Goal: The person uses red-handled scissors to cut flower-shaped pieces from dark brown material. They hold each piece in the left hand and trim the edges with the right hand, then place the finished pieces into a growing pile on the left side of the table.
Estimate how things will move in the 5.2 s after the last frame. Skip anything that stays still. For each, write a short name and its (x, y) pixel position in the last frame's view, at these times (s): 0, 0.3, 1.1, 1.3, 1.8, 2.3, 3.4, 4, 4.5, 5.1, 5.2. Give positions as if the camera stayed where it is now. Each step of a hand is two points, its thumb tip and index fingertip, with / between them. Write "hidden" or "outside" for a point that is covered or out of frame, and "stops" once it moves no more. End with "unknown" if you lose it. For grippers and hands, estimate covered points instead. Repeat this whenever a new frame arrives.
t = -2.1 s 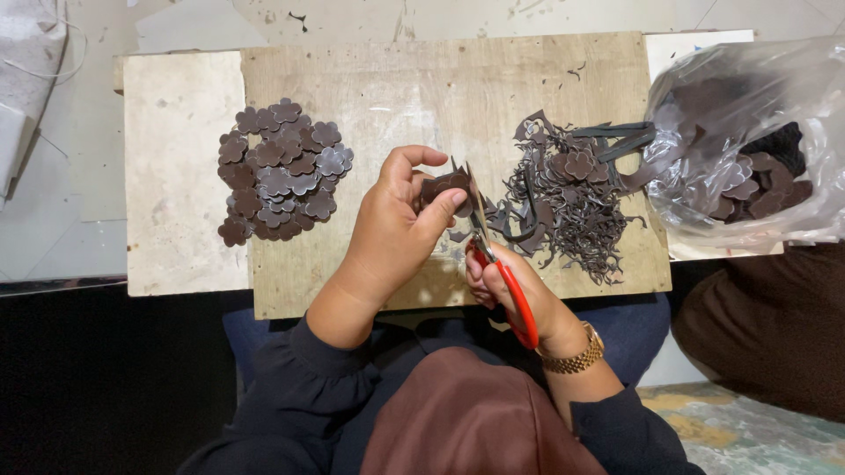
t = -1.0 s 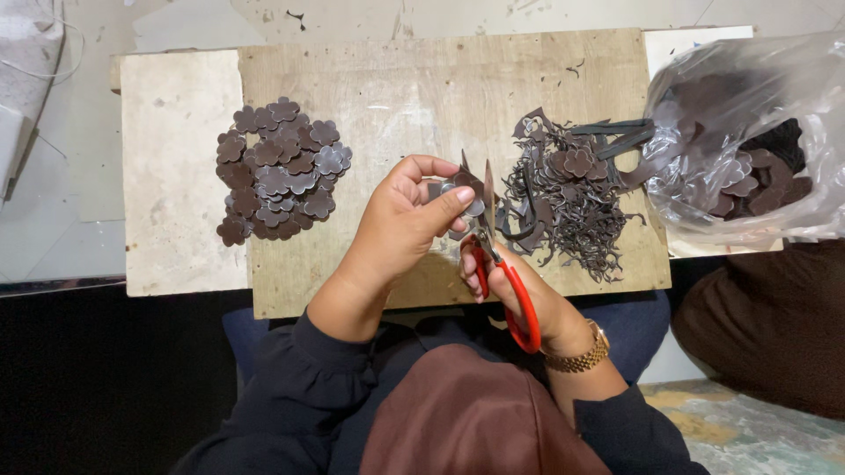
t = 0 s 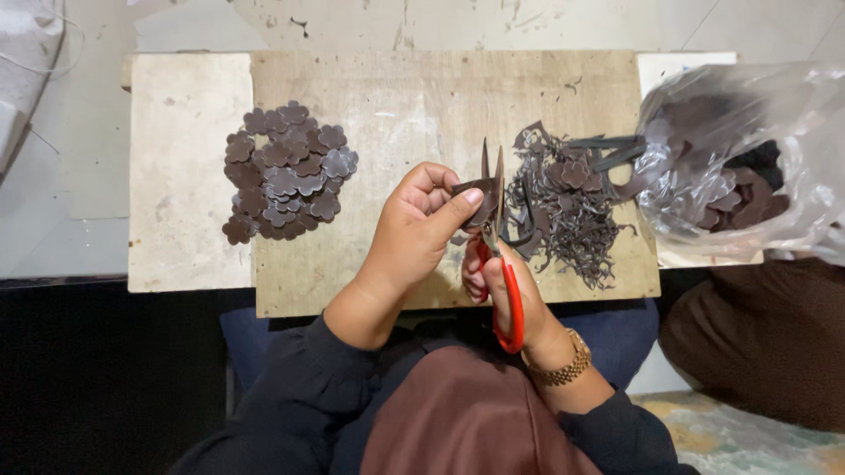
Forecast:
red-handled scissors: (494, 248) (501, 260) (488, 284) (484, 284) (480, 291) (479, 288) (475, 285) (479, 275) (473, 289) (477, 285) (478, 284)
dark brown leather piece: (477, 202) (471, 204) (441, 220) (436, 218) (440, 233) (430, 225) (424, 215) (425, 205) (439, 210) (443, 207) (443, 204)
left hand: (471, 194)/(460, 190) (467, 198)/(458, 189) (442, 213)/(441, 202) (439, 212)/(436, 199) (452, 233)/(442, 209) (446, 229)/(437, 203) (437, 226)/(424, 189) (433, 214)/(435, 201) (444, 224)/(426, 193) (449, 220)/(429, 192) (449, 219)/(429, 191)
right hand: (494, 260)/(469, 265) (500, 280)/(479, 284) (488, 309)/(478, 316) (484, 307)/(477, 319) (487, 312)/(466, 320) (486, 304)/(470, 318) (478, 294)/(465, 313) (474, 292)/(461, 300) (472, 309)/(445, 301) (480, 301)/(454, 310) (479, 298)/(456, 308)

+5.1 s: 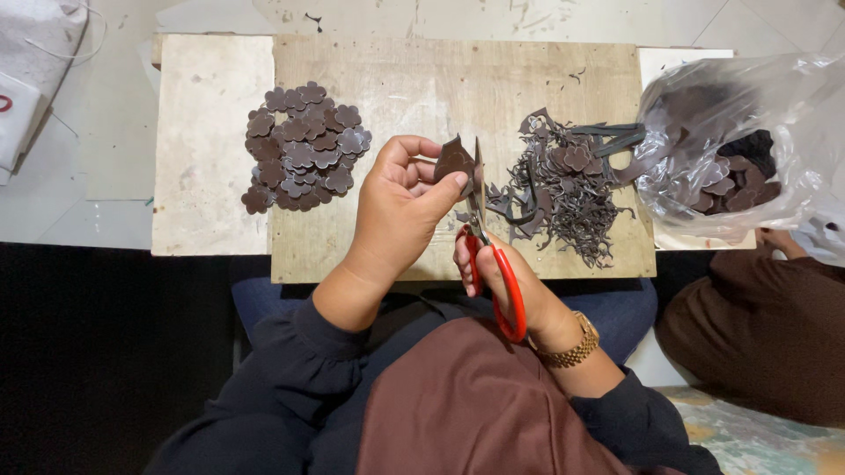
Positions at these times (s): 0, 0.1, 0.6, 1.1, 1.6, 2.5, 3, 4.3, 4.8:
red-handled scissors: (483, 239) (483, 238) (465, 204) (459, 204) (475, 233) (476, 229) (476, 231) stops
dark brown leather piece: (454, 165) (454, 163) (412, 143) (407, 141) (434, 158) (436, 154) (440, 155) (441, 170) (442, 173)
left hand: (459, 177)/(441, 152) (459, 176)/(441, 151) (419, 158)/(406, 137) (408, 163)/(396, 139) (434, 174)/(421, 144) (437, 170)/(418, 139) (436, 173)/(411, 136) (442, 185)/(434, 171) (444, 183)/(437, 180)
right hand: (485, 249)/(461, 265) (485, 247)/(462, 264) (445, 231)/(491, 194) (443, 232)/(481, 202) (469, 247)/(451, 249) (473, 242)/(451, 244) (472, 242)/(461, 257) (474, 249)/(450, 262) (477, 244)/(449, 260)

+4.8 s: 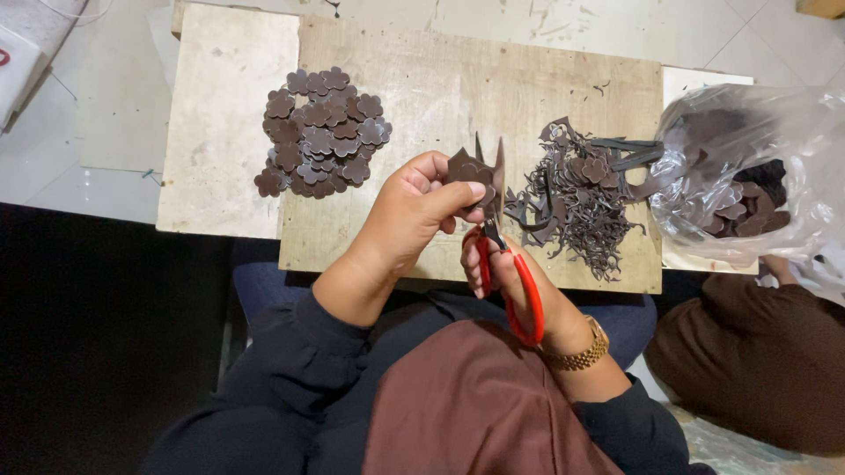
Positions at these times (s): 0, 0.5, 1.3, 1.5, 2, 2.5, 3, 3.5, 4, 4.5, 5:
dark brown leather piece: (473, 177) (479, 179) (470, 175) (462, 172) (454, 164) (453, 160) (466, 164) (466, 161) (463, 166) stops
left hand: (474, 188)/(467, 184) (485, 187)/(476, 184) (472, 182)/(461, 180) (463, 176)/(455, 178) (455, 166)/(445, 169) (452, 171)/(444, 163) (467, 176)/(457, 171) (465, 171)/(455, 169) (460, 176)/(450, 153) (459, 176)/(443, 149) (455, 171)/(450, 161)
right hand: (505, 252)/(469, 264) (501, 244)/(467, 241) (499, 243)/(479, 265) (494, 245)/(480, 270) (484, 248)/(477, 272) (475, 254)/(465, 266) (481, 249)/(466, 263) (486, 244)/(472, 266) (485, 254)/(467, 264) (491, 253)/(471, 271) (488, 252)/(470, 270)

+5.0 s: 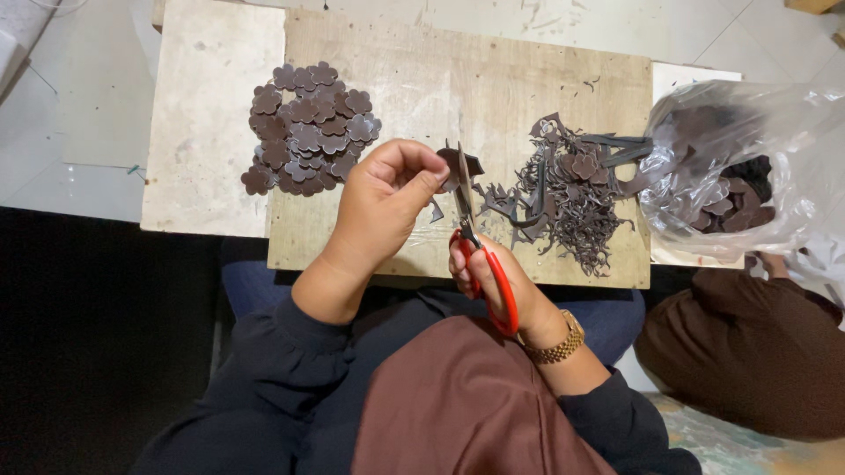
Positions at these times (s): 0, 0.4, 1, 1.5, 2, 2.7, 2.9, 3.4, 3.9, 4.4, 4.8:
dark brown leather piece: (456, 168) (454, 168) (452, 172) (453, 170) (453, 174) (456, 180) stops
left hand: (444, 171)/(438, 161) (450, 187)/(448, 164) (447, 188)/(442, 161) (449, 188)/(444, 160) (449, 191)/(444, 164) (452, 196)/(448, 169) (451, 190)/(447, 168) (451, 190)/(447, 173) (449, 189)/(439, 172) (452, 191)/(446, 175) (458, 195)/(452, 183)

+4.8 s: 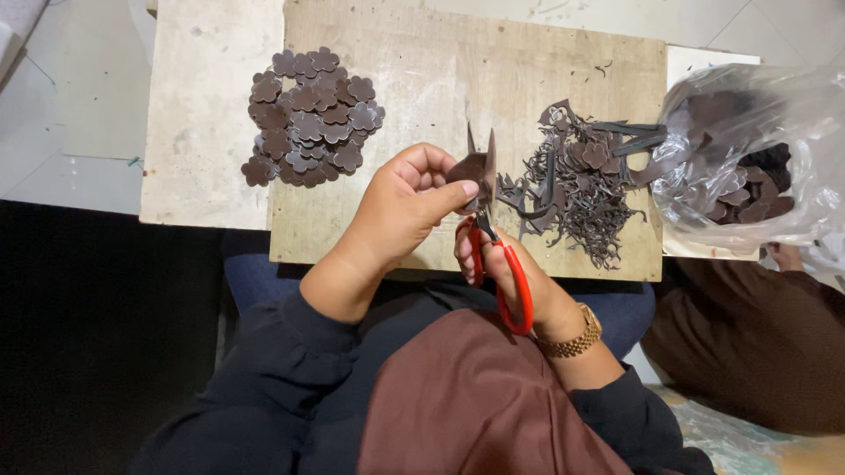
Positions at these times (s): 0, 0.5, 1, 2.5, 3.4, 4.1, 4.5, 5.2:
red-handled scissors: (491, 234) (490, 232) (487, 228) (478, 232) stops
dark brown leather piece: (470, 174) (467, 174) (466, 171) (438, 165) stops
left hand: (468, 185)/(462, 173) (465, 180)/(459, 181) (464, 176)/(455, 180) (442, 166)/(439, 155) (449, 165)/(450, 171) (447, 166)/(446, 174) (451, 178)/(447, 172) (446, 174)/(444, 164)
right hand: (494, 248)/(463, 256) (493, 243)/(467, 258) (487, 238)/(469, 257) (480, 242)/(470, 264) (476, 236)/(465, 256) (478, 239)/(471, 263) (469, 248)/(460, 260) (480, 240)/(464, 261)

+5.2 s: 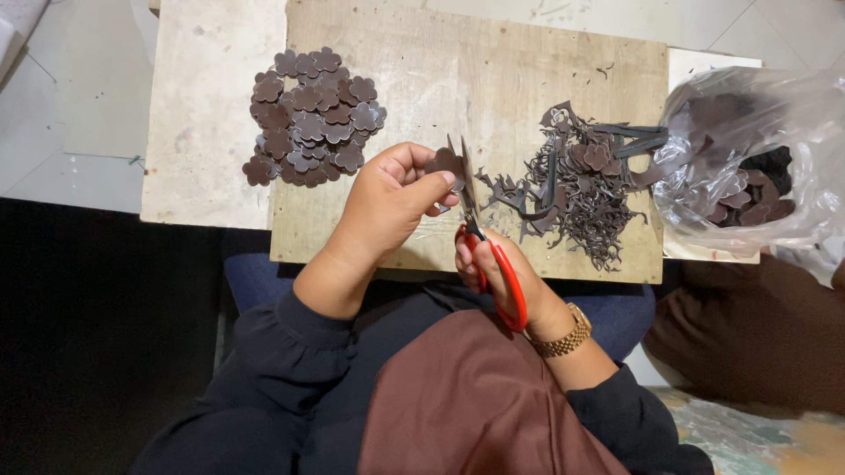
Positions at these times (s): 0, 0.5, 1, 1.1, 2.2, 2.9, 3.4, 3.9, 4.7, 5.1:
dark brown leather piece: (445, 168) (447, 162) (448, 163) (448, 164) (456, 179) (460, 190) (466, 190) (456, 189) (437, 184) (430, 183)
left hand: (448, 175)/(446, 165) (444, 169)/(433, 153) (448, 173)/(433, 150) (447, 172)/(432, 149) (454, 181)/(449, 182) (452, 179)/(452, 180) (457, 181)/(453, 188) (450, 176)/(448, 183) (434, 169)/(434, 175) (430, 168)/(430, 176)
right hand: (482, 242)/(465, 263) (481, 245)/(469, 268) (481, 240)/(466, 265) (479, 242)/(466, 266) (484, 249)/(460, 267) (483, 248)/(453, 267) (483, 238)/(457, 255) (484, 238)/(467, 262) (471, 244)/(466, 270) (464, 245)/(461, 272)

